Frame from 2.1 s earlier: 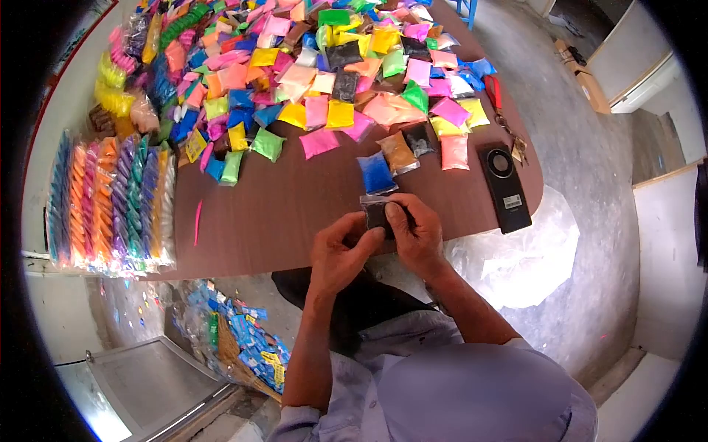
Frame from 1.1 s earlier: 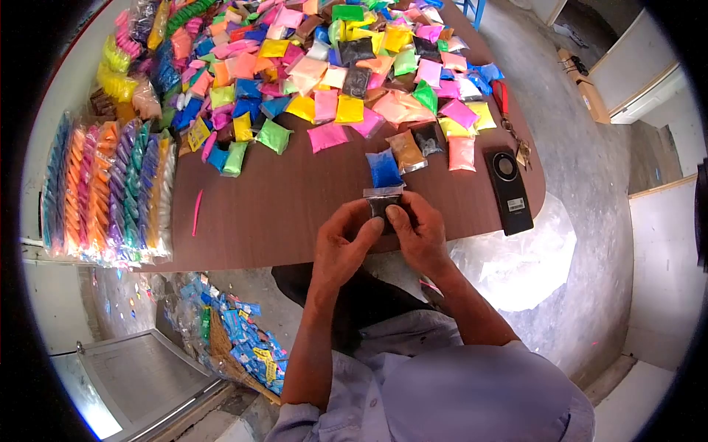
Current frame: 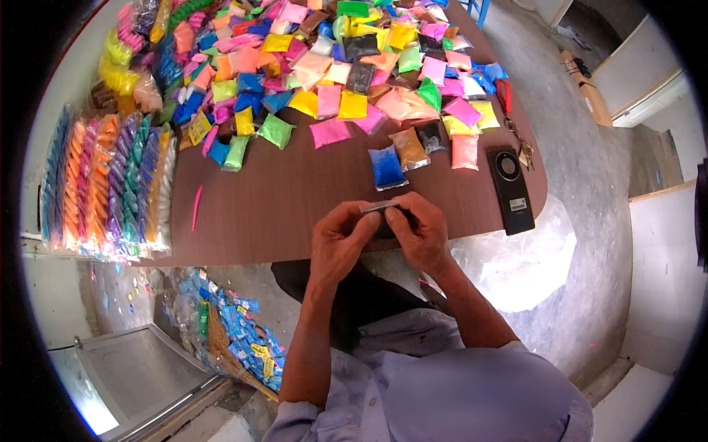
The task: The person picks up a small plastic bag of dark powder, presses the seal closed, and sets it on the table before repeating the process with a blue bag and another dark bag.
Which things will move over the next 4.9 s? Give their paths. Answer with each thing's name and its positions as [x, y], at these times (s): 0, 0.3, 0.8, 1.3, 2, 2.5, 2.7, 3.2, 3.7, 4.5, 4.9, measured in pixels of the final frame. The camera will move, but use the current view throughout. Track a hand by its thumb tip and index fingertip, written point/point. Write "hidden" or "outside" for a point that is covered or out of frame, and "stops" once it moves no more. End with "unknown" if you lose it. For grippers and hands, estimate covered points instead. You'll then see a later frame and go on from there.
small zip bag of dark powder: [382, 218] [375, 217] [310, 210] [305, 193] [311, 191] [313, 192] [314, 197] stops
pink plastic sculpting knife: [196, 207] [196, 207] [194, 206] [203, 197] [294, 190] [309, 179] [310, 185] [308, 196] [317, 192] [301, 189] [311, 202]
left hand: [373, 216]/[374, 209] [369, 217]/[368, 208] [200, 212]/[189, 211] [198, 211]/[196, 209] [285, 198]/[285, 198] [301, 180]/[296, 181] [298, 192]/[294, 192] [296, 206]/[294, 205] [302, 200]/[299, 197] [290, 200]/[287, 201] [298, 215]/[297, 215]
right hand: [391, 213]/[391, 205] [383, 212]/[384, 202] [319, 209]/[323, 184] [330, 228]/[318, 202] [332, 226]/[321, 207] [335, 223]/[323, 205] [336, 223]/[324, 206] [334, 223]/[324, 208] [333, 223]/[324, 209] [329, 220]/[325, 202] [330, 214]/[326, 198]

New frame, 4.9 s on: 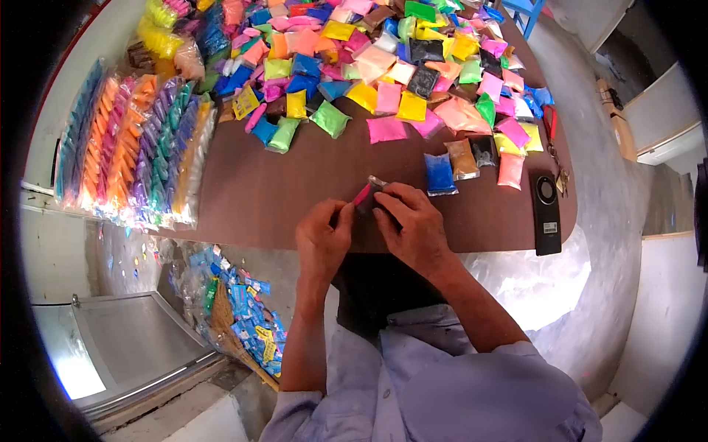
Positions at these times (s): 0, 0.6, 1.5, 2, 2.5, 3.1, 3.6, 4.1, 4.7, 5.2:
small zip bag of dark powder: [371, 197] [369, 198] [368, 198] [368, 201] [364, 199] [363, 199] [366, 200] [364, 202] [361, 206] [360, 209]
pink plastic sculpting knife: [361, 197] [344, 203] [348, 204] [361, 206] [370, 201] [366, 207] [364, 210] [362, 210] [354, 199] [353, 199]
left hand: [348, 208]/[346, 208] [334, 212]/[329, 212] [339, 213]/[334, 214] [353, 219]/[351, 220] [363, 213]/[358, 211] [358, 221]/[353, 220] [354, 228]/[352, 228] [356, 226]/[351, 226] [340, 210]/[336, 208] [340, 207]/[337, 205]

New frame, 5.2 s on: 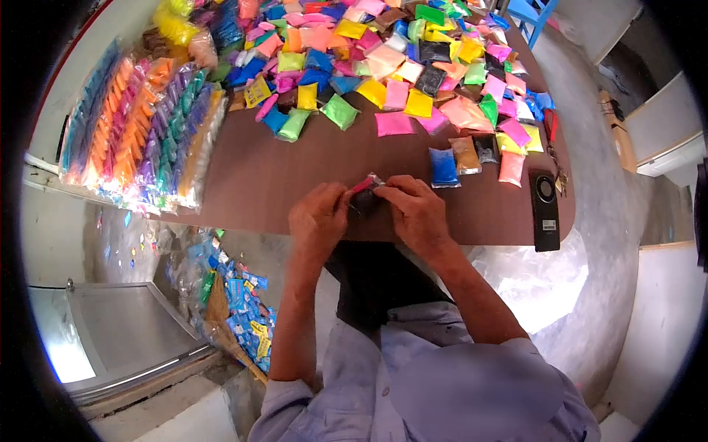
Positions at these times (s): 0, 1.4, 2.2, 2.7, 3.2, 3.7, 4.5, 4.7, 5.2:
small zip bag of dark powder: [366, 197] [370, 192] [368, 195] [356, 189] [294, 164] stops
pink plastic sculpting knife: [360, 187] [358, 183] [268, 173] [262, 172] [259, 172] [258, 171] [258, 172] [262, 172] [253, 184]
small zip bag of dark powder: hidden [324, 95] [324, 95] [324, 95] [324, 95] [324, 95] [372, 96] [383, 171] [385, 199]
left hand: [347, 194]/[344, 192] [344, 190]/[339, 191] [265, 185]/[262, 186] [259, 187]/[256, 188] [258, 186]/[255, 187] [257, 186]/[254, 188] [256, 185]/[255, 187] [261, 184]/[260, 186] [331, 192]/[317, 178]
right hand: [394, 201]/[383, 190] [381, 218]/[376, 203] [363, 234]/[362, 190] [360, 213]/[352, 181] [295, 179]/[285, 157] [301, 134]/[303, 110] [388, 81]/[386, 87] [397, 152]/[399, 155] [401, 182]/[406, 182]

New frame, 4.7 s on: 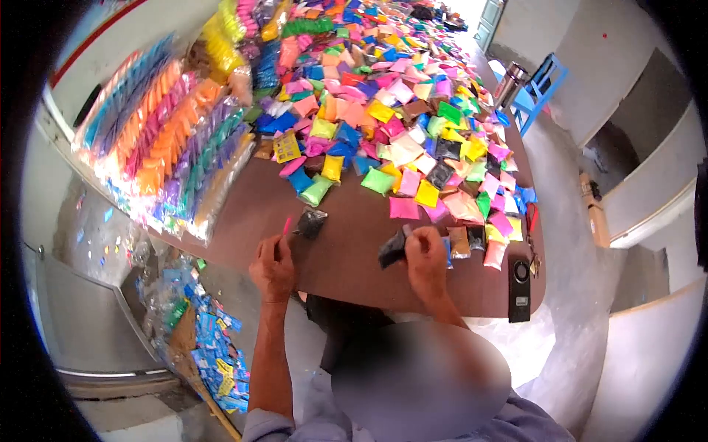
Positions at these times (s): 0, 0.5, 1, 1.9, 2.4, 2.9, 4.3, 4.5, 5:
pink plastic sculpting knife: [287, 228] [269, 235] stops
small zip bag of dark powder: [394, 249] [391, 272] [382, 267] [382, 273] [376, 259] [390, 266] [384, 271] [388, 273] [385, 261]
left hand: [284, 239]/[282, 240] [350, 260]/[340, 246] [378, 273]/[375, 269] [386, 279]/[385, 273] [378, 268]/[374, 261] [388, 278]/[383, 260] [383, 254]/[382, 260] [387, 254]/[386, 260] [385, 261]/[382, 263]
right hand: [411, 236]/[411, 238] [409, 260]/[412, 260] [400, 267]/[401, 258] [397, 276]/[397, 269] [394, 271]/[401, 260] [408, 266]/[405, 260] [396, 263]/[398, 261] [397, 261]/[398, 259] [399, 256]/[398, 255]

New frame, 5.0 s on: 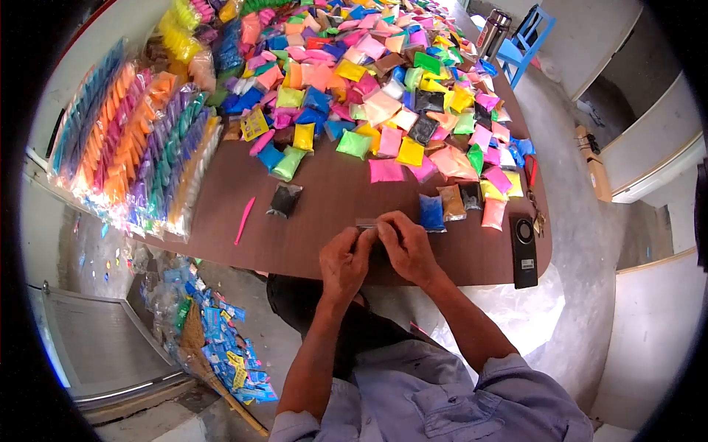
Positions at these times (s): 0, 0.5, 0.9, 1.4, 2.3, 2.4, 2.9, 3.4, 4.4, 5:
small zip bag of dark powder: [370, 232] [376, 222] [382, 219] [383, 220] [372, 223] [372, 224] [371, 229] [367, 233] [375, 224] [379, 220]
left hand: [368, 232]/[366, 235] [373, 237]/[369, 241] [380, 240]/[374, 237] [372, 233]/[373, 232] [369, 232]/[368, 230] [369, 231]/[369, 229] [368, 232]/[368, 228] [365, 231]/[366, 231] [373, 235]/[370, 235] [374, 237]/[369, 236]
right hand: [382, 225]/[382, 224] [388, 221]/[387, 218] [392, 219]/[394, 211] [388, 225]/[390, 215] [382, 231]/[382, 220] [382, 229]/[382, 220] [382, 231]/[381, 226] [379, 230]/[378, 227] [388, 223]/[387, 220] [390, 219]/[389, 216]

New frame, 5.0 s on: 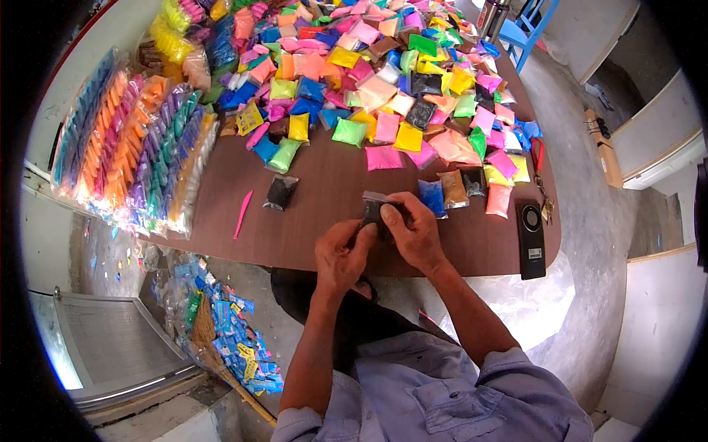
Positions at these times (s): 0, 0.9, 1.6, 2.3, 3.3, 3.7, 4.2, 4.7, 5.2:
small zip bag of dark powder: [375, 210] [374, 211] [367, 222] [370, 234] [367, 223] [355, 215] [333, 192] [337, 188] [342, 187]
left hand: [370, 228]/[366, 227] [371, 227]/[370, 225] [363, 222]/[365, 220] [361, 222]/[364, 221] [361, 222]/[363, 221] [357, 220]/[356, 229] [330, 202]/[338, 209] [341, 203]/[343, 207] [348, 202]/[349, 210]
right hand: [386, 209]/[385, 205] [385, 213]/[385, 207] [378, 223]/[377, 219] [376, 223]/[376, 221] [377, 220]/[377, 218] [371, 214]/[371, 212] [347, 186]/[349, 191] [354, 179]/[353, 184] [354, 176]/[349, 178]

